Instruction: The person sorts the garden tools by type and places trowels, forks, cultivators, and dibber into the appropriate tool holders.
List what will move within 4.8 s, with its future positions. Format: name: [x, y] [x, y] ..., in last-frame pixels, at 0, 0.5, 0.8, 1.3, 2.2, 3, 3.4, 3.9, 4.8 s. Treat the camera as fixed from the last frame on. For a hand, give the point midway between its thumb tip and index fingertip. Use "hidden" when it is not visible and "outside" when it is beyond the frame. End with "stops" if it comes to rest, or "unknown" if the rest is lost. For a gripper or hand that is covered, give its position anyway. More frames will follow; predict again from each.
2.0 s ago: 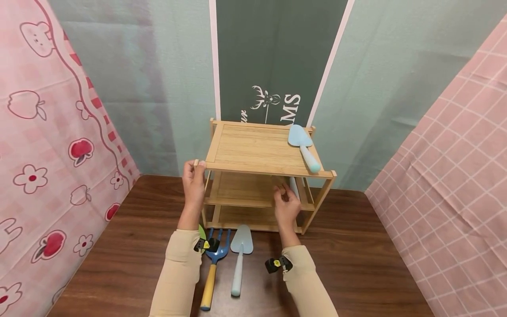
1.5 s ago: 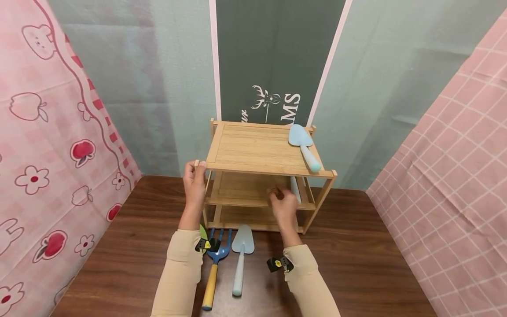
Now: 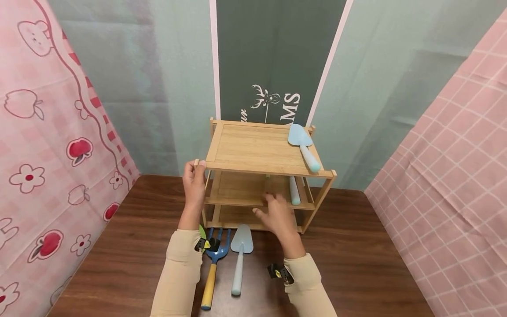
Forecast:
right hand: [264, 205] [262, 216] [260, 221] [257, 236] [252, 258] [243, 274] [242, 280] [245, 279] [257, 272]

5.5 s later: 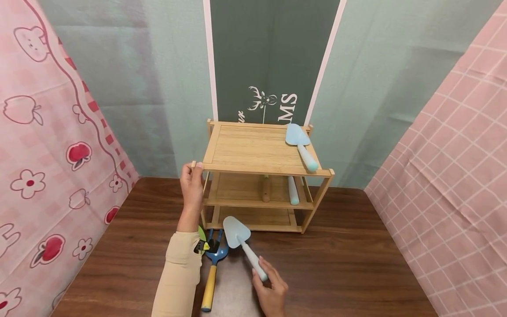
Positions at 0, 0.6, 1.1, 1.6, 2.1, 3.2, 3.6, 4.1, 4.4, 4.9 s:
pale blue trowel: [245, 247] [249, 239] [247, 237] [256, 216] [257, 199] [250, 186] [248, 187] [247, 201] [245, 210] [254, 199]
right hand: [261, 269] [266, 262] [268, 257] [273, 238] [272, 219] [263, 201] [263, 206] [267, 222] [268, 234] [278, 225]

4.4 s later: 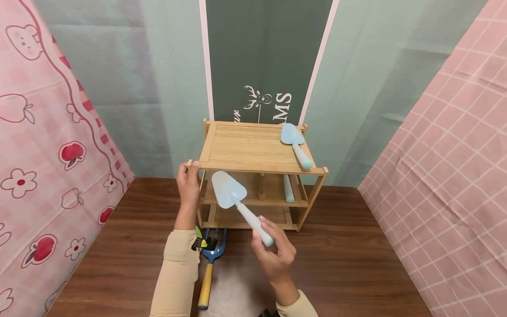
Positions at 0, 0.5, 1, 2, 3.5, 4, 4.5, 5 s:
pale blue trowel: [241, 207] [249, 196] [254, 173] [262, 151] [261, 144] stops
right hand: [264, 230] [273, 221] [275, 196] [276, 161] [264, 154] [262, 155] [260, 163] [252, 183]

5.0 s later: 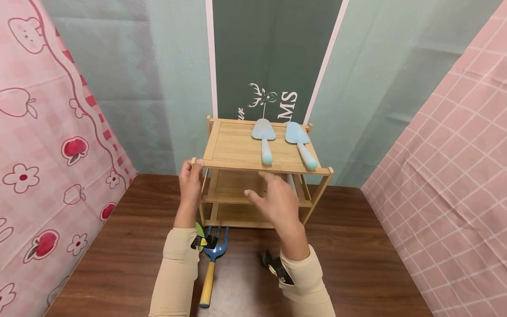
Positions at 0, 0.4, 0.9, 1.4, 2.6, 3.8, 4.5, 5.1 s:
right hand: [257, 183] [253, 199] [250, 215] [242, 234] [224, 264] [211, 280] [208, 287] [221, 285]

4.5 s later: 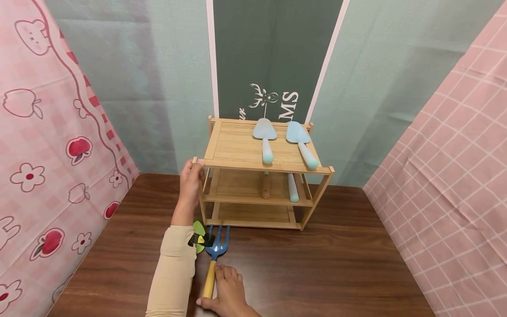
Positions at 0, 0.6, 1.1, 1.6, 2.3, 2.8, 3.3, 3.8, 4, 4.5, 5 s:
blue garden fork with yellow handle: [213, 262] [220, 263] [224, 263] [232, 257] [235, 254] [240, 247] [247, 238] [252, 222] [254, 212] [255, 192] [249, 177]
right hand: [209, 285] [222, 284] [232, 289] [246, 277] [253, 277] [258, 272] [267, 265] [270, 247] [271, 238] [269, 215] [261, 194]

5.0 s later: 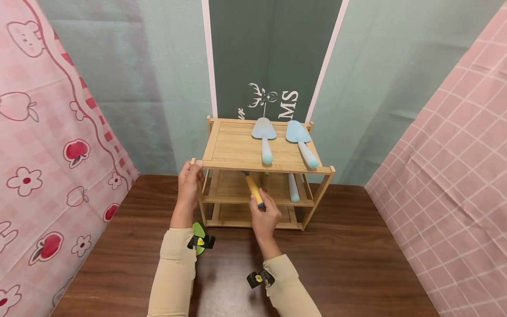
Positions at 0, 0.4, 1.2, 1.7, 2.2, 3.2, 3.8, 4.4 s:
blue garden fork with yellow handle: [248, 178] [246, 177] [242, 176] [238, 176] [233, 177] stops
right hand: [261, 195] [257, 188] [250, 184] [242, 185] [235, 192] [236, 197] [243, 211] [272, 206]

